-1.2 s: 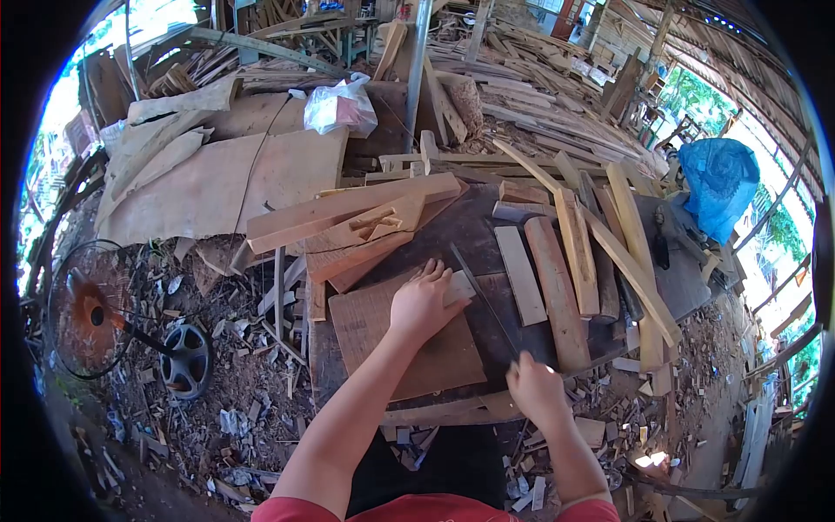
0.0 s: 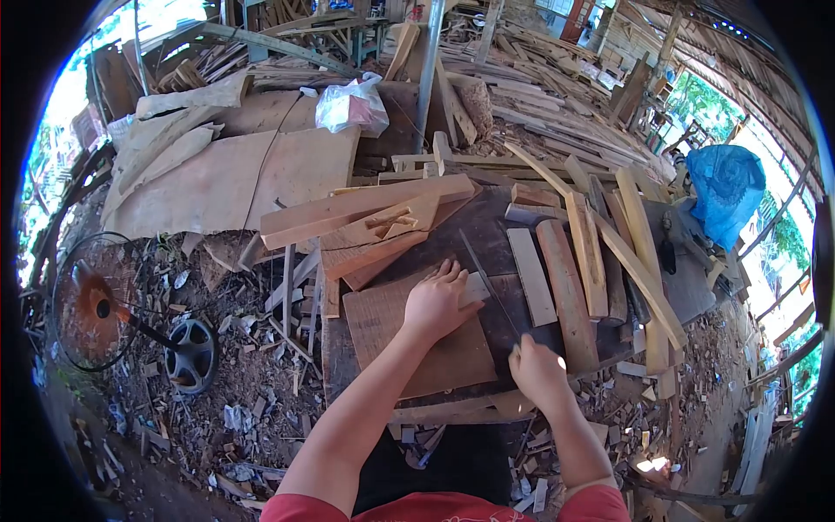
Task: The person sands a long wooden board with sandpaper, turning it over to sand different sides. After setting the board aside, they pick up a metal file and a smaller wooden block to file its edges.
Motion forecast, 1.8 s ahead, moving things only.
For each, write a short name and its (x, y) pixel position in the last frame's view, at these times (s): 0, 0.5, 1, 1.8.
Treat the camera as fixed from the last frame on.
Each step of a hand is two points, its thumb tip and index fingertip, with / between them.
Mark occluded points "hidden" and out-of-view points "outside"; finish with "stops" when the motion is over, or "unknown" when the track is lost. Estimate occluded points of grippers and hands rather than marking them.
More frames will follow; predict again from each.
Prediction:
long metal file: (491, 287) (489, 284) (502, 308) (501, 311)
right hand: (515, 352)/(525, 352) (510, 355)/(521, 352) (525, 376)/(536, 376) (522, 380)/(533, 381)

